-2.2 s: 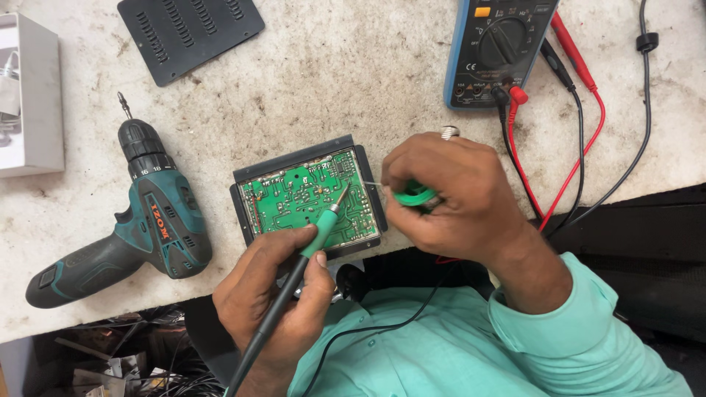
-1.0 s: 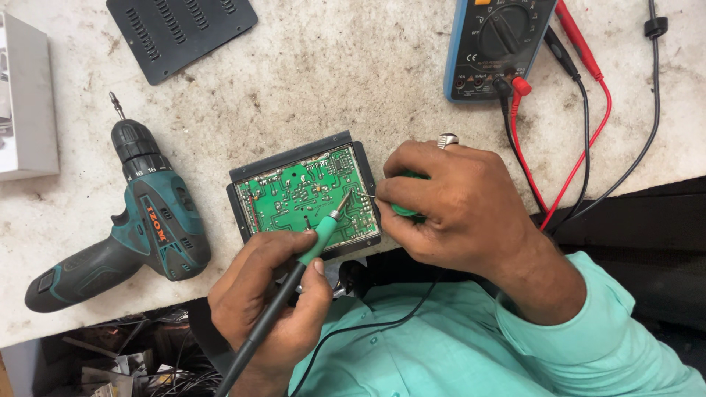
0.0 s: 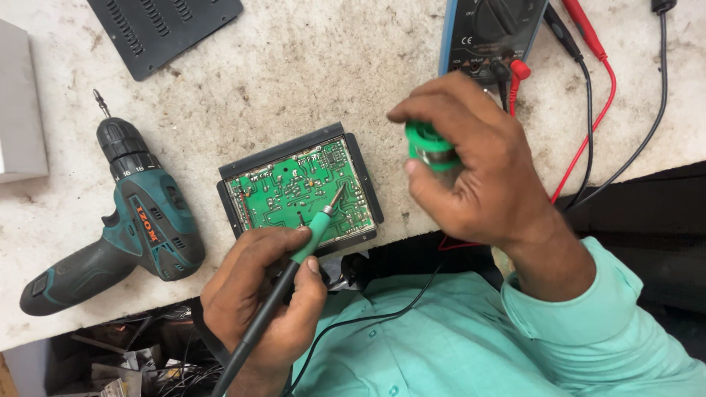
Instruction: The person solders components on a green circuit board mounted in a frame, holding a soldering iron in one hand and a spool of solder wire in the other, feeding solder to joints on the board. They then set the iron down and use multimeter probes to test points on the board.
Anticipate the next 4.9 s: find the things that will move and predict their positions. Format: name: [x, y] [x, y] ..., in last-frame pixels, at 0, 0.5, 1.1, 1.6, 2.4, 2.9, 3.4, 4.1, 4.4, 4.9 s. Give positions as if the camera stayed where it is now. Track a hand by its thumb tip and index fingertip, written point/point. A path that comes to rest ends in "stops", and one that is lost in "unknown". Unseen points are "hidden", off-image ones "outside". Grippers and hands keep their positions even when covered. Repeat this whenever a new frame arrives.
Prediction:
soldering iron with green grip: [311, 238] [337, 285] [253, 317] [198, 299] [273, 310] [354, 322] outside outside outside outside
green solder wire spool: [432, 147] [438, 144] [437, 135] [425, 132] stops
left hand: [313, 269]/[303, 242] [335, 308]/[325, 278] [233, 344]/[228, 304] [255, 277]/[282, 267] outside outside outside outside outside outside
right hand: [421, 170]/[410, 134] [461, 173]/[448, 128] [446, 165]/[447, 112] outside [276, 297]/[252, 282] [396, 389]/[369, 355] outside outside outside outside

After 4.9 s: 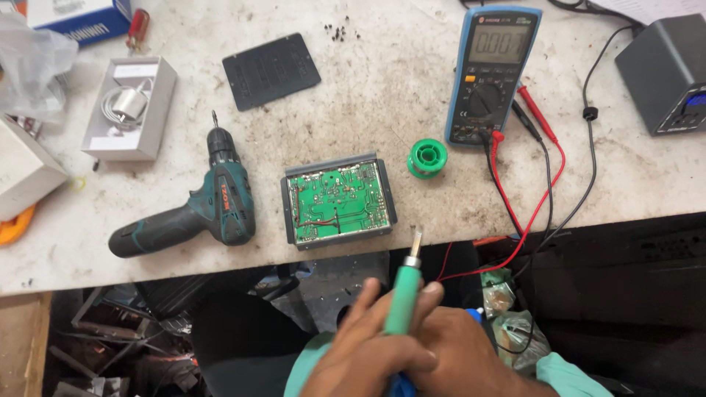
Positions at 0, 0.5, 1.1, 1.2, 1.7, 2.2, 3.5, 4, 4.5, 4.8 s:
soldering iron with green grip: [400, 307] [314, 233] [355, 191] [355, 191] [357, 192] [353, 190] [263, 186] [293, 204] [347, 205] [351, 201]
blue desoldering pump with yellow plunger: [406, 386] [563, 149] [548, 76] [544, 77] [485, 77] [461, 75] [423, 265] [407, 297] [556, 73] [523, 73]
left hand: [411, 378]/[405, 332] [309, 253]/[298, 223] [355, 204]/[349, 188] [354, 204]/[348, 188] [358, 206]/[351, 190] [353, 203]/[347, 187] [272, 261]/[272, 226] [290, 266]/[304, 238] [346, 220]/[341, 205] [352, 214]/[345, 199]
right hand: [395, 342]/[387, 331] [548, 183]/[531, 153] [561, 111]/[545, 73] [555, 108]/[537, 65] [502, 96]/[481, 66] [475, 91]/[456, 66] [402, 272]/[422, 264] [402, 308]/[396, 289] [632, 174]/[572, 126] [571, 138]/[515, 106]

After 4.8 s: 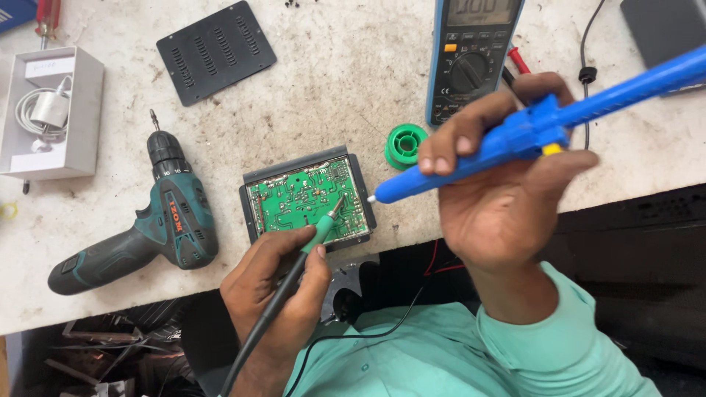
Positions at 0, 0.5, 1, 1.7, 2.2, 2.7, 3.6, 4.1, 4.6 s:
soldering iron with green grip: [317, 236] [320, 234] [316, 234] [305, 237] [252, 321] [377, 358] [284, 373] [226, 355] [219, 357]
blue desoldering pump with yellow plunger: [532, 130] [477, 125] [458, 133] [460, 143] [442, 335] [463, 334] [437, 370] [486, 303] [504, 289]
left hand: [319, 252]/[309, 234] [321, 249]/[313, 231] [316, 250]/[311, 230] [304, 256]/[289, 234] outside/[304, 352] outside/[396, 380] outside/[351, 344] [276, 385]/[298, 343] [270, 384]/[291, 345]
right hand: [589, 168]/[511, 115] [513, 153]/[461, 97] [476, 161]/[442, 103] [455, 193]/[447, 126] [424, 344]/[434, 325] [389, 395]/[387, 357] [440, 361]/[453, 348] [471, 307]/[485, 305] [484, 293]/[487, 291]

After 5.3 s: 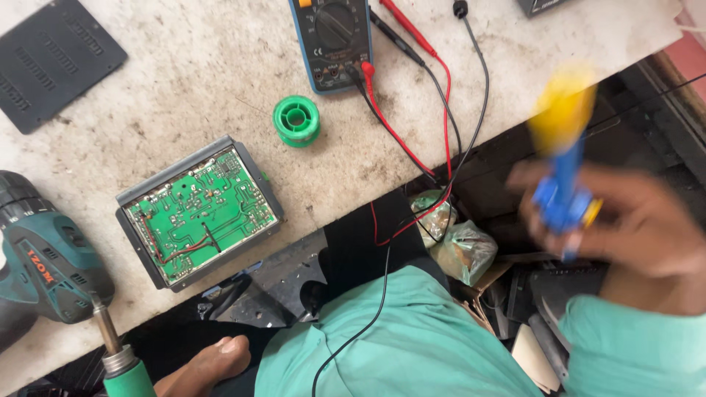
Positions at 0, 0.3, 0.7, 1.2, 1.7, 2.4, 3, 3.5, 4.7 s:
soldering iron with green grip: [131, 384] [151, 389] [173, 391] [150, 383] [210, 359] [138, 275] [145, 223] [144, 219] [151, 207]
green solder wire spool: [296, 121] [296, 121] [296, 121] [337, 266] [364, 301] [328, 146] [307, 128] [296, 149] [290, 153]
blue desoldering pump with yellow plunger: [564, 202] outside outside outside outside outside hidden hidden hidden
left hand: outside/[240, 348] [230, 396]/[239, 351] [231, 386]/[239, 346] [254, 357]/[203, 350] [271, 360]/[254, 359] [168, 306]/[116, 280] [153, 243]/[124, 216] [154, 234]/[131, 212] [161, 224]/[134, 201]
right hand: [548, 238]/[515, 176] [479, 38]/[500, 1] [310, 104]/[320, 65] [312, 284]/[271, 247] [332, 322]/[298, 283] [250, 152]/[246, 118] [220, 123]/[215, 83] [200, 141]/[192, 103] [194, 140]/[185, 106]

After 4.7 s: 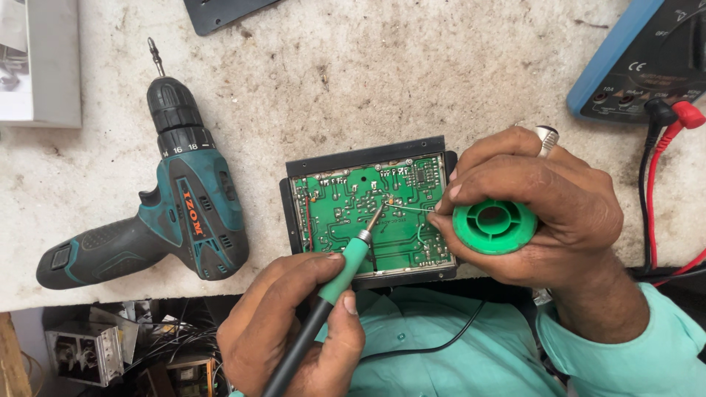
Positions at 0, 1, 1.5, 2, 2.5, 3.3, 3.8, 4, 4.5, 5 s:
soldering iron with green grip: [344, 271] [372, 281] [381, 281] [391, 280] [387, 281] [351, 285] [324, 276] [328, 276] [338, 274] [325, 284]
green solder wire spool: [494, 222] [519, 206] [520, 204] [519, 203] [517, 199] [508, 211] [478, 221] [469, 220] [467, 218] [492, 213]
left hand: [347, 294]/[330, 260] [386, 329]/[395, 288] [396, 318]/[406, 288] [407, 306]/[412, 277] [405, 307]/[410, 287] [361, 312]/[343, 282] [331, 295]/[310, 267] [338, 297]/[316, 265] [346, 298]/[329, 265] [332, 303]/[314, 273]
right hand: [429, 212]/[458, 185] [448, 195]/[490, 165] [451, 195]/[488, 165] [451, 193]/[487, 164] [448, 191]/[485, 162] [439, 204]/[475, 176] [414, 213]/[443, 186] [410, 207]/[435, 186] [409, 209]/[434, 185] [427, 207]/[459, 179]

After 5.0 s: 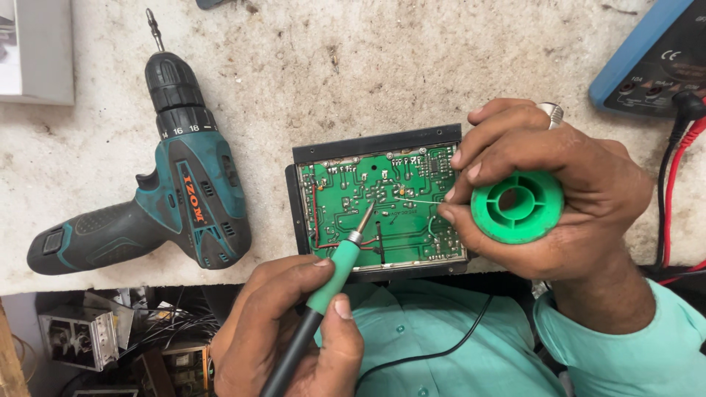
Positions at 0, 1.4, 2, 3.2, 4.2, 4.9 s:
soldering iron with green grip: [333, 276] [361, 273] [327, 272] outside [380, 284] [404, 267]
green solder wire spool: [516, 205] [522, 206] [541, 195] outside [623, 260] [613, 263]
left hand: [340, 295]/[322, 264] [365, 294]/[347, 261] [334, 300]/[310, 266] outside [358, 310]/[349, 276] [386, 282]/[378, 257]
right hand: [445, 198]/[483, 168] [447, 203]/[484, 174] [460, 195]/[511, 160] outside [547, 255]/[584, 233] [541, 255]/[579, 236]

